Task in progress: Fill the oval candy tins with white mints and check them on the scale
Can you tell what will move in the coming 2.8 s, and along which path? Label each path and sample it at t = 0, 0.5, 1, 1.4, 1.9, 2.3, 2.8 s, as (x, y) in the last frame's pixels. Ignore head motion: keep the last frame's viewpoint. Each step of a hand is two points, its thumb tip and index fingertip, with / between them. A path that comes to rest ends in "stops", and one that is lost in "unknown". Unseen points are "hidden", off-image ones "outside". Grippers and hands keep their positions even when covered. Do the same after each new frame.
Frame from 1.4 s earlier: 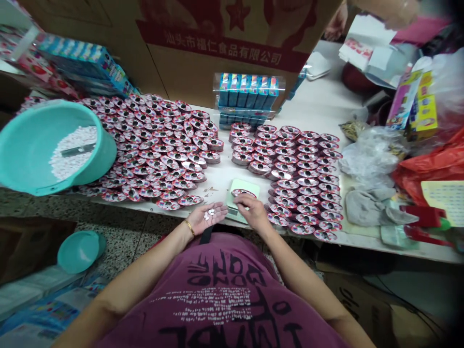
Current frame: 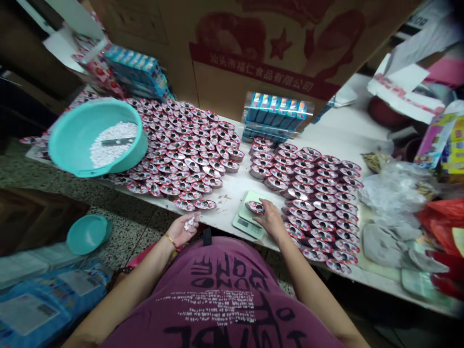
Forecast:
oval pink candy tin: (254, 207) (231, 180) stops
oval pink candy tin: (276, 184) (276, 184) (274, 182) (256, 204) (259, 207) stops
handful of white mints: (191, 224) (176, 230) (191, 218) (224, 213) (209, 228) (208, 233) (237, 215)
left hand: (194, 218)/(199, 213) (178, 222)/(183, 218) (194, 213)/(199, 208) (226, 203)/(234, 203) (212, 214)/(219, 216) (214, 215)/(226, 217) (240, 204)/(247, 209)
right hand: (255, 217)/(258, 200) (234, 186)/(232, 176) (278, 188)/(279, 188) (260, 211)/(260, 212) (215, 227)/(213, 224) (215, 231)/(212, 231) (249, 216)/(244, 212)

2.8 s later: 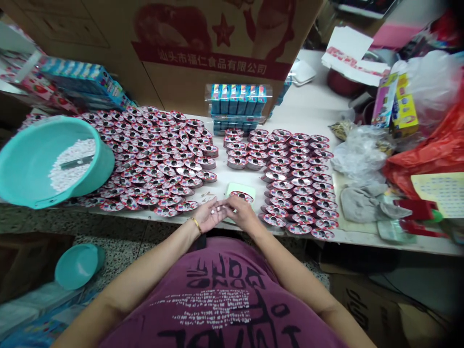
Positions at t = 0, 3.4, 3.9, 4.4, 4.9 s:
handful of white mints: (216, 210) (107, 208) (202, 242) (206, 240) (200, 243)
left hand: (218, 199)/(225, 202) (95, 195)/(97, 197) (204, 228)/(207, 228) (205, 230)/(207, 228) (202, 234)/(204, 229)

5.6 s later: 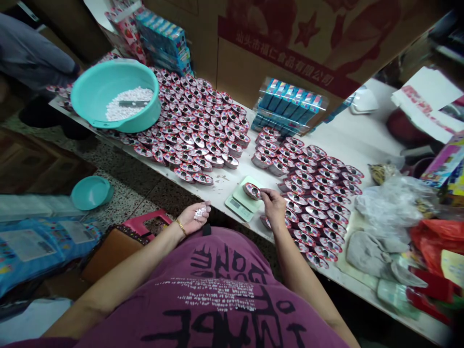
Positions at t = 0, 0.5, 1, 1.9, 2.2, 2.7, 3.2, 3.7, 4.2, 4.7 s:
oval pink candy tin: (252, 190) (249, 186) (249, 165) hidden hidden hidden hidden hidden hidden hidden
handful of white mints: (201, 213) (203, 203) (186, 203) (204, 209) (199, 215) (211, 207) (222, 196) (209, 202) (204, 216) (207, 215)
left hand: (206, 207)/(209, 203) (206, 194)/(208, 197) (190, 194)/(193, 195) (209, 200)/(215, 198) (204, 206)/(208, 205) (216, 200)/(219, 199) (226, 191)/(231, 190) (212, 197)/(218, 194) (209, 208)/(212, 208) (214, 208)/(217, 209)
right hand: (262, 193)/(259, 191) (249, 190)/(251, 181) (242, 167)/(242, 161) (215, 211)/(213, 204) (209, 215)/(207, 213) (219, 208)/(216, 205) (254, 190)/(250, 189) (269, 193)/(265, 190) (214, 217)/(210, 215) (214, 218)/(213, 216)

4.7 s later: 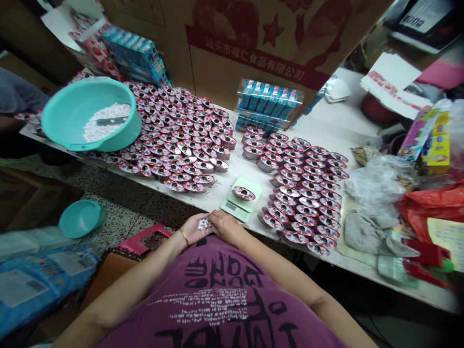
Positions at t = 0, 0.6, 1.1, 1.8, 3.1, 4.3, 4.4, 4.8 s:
oval pink candy tin: (243, 193) (243, 193) (243, 193) (243, 193) (243, 193) (241, 194) (242, 188) (231, 159)
handful of white mints: (204, 224) (206, 216) (202, 217) (202, 219) (207, 224) (197, 225) (194, 225) (178, 230)
left hand: (209, 216)/(212, 216) (208, 210)/(214, 209) (205, 211)/(211, 209) (205, 215)/(210, 211) (210, 216)/(215, 215) (201, 220)/(207, 215) (198, 219)/(204, 214) (181, 222)/(185, 215)
right hand: (211, 226)/(210, 224) (250, 195)/(246, 194) (248, 195)/(244, 194) (257, 193)/(254, 191) (217, 220)/(211, 216) (244, 200)/(245, 188) (244, 193)/(243, 184) (233, 160)/(231, 153)

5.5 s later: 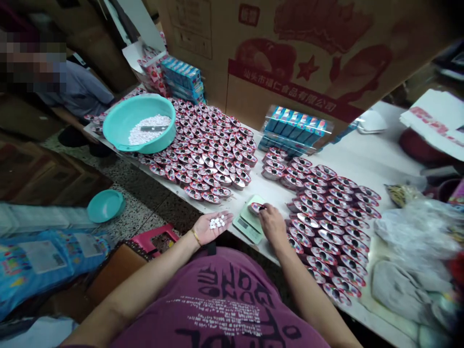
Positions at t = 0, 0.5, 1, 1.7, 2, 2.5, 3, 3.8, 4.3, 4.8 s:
oval pink candy tin: (257, 208) (259, 213) (259, 213) (259, 213) (259, 213) (254, 212) (223, 214) (209, 204) stops
handful of white mints: (217, 222) (211, 234) (212, 237) (211, 235) (213, 235) (209, 235) (203, 218) (221, 229) (219, 240) (217, 241)
left hand: (219, 214)/(227, 212) (216, 225)/(221, 226) (216, 229)/(223, 228) (217, 229)/(222, 225) (217, 231)/(222, 226) (215, 228)/(218, 226) (207, 212)/(208, 210) (223, 223)/(229, 222) (223, 231)/(228, 233) (222, 233)/(226, 235)
right hand: (263, 213)/(261, 211) (220, 238)/(217, 236) (230, 234)/(227, 232) (282, 221)/(278, 218) (284, 220)/(281, 215) (257, 220)/(257, 208) (223, 217)/(222, 207) (264, 225)/(261, 222) (224, 242)/(221, 238) (225, 242)/(222, 240)

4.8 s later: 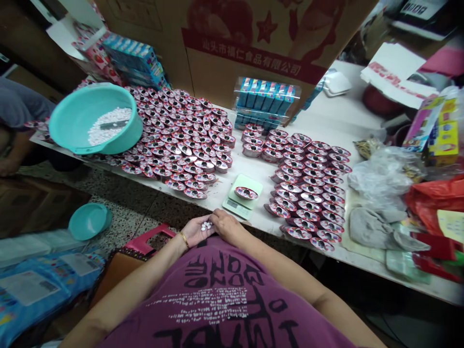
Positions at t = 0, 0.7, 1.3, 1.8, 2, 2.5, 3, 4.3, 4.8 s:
oval pink candy tin: (246, 193) (246, 193) (246, 193) (243, 191) (241, 177) (229, 138) hidden hidden hidden
oval pink candy tin: hidden hidden hidden hidden hidden hidden (247, 157) (246, 191) (246, 191)
handful of white mints: (207, 225) (209, 221) (208, 221) (212, 218) (195, 221) (181, 223) (190, 213) (205, 224) (198, 219)
left hand: (211, 217)/(215, 218) (212, 215)/(218, 212) (210, 214)/(216, 212) (214, 207)/(217, 211) (198, 209)/(201, 212) (184, 212)/(186, 214) (193, 208)/(196, 205) (207, 220)/(213, 212) (200, 214)/(203, 209)
right hand: (214, 224)/(212, 223) (251, 194)/(246, 191) (269, 192)/(267, 190) (236, 203)/(237, 189) (245, 180)/(245, 171) (233, 146)/(229, 138) (252, 160)/(251, 160) (243, 202)/(242, 199) (262, 193)/(262, 190)

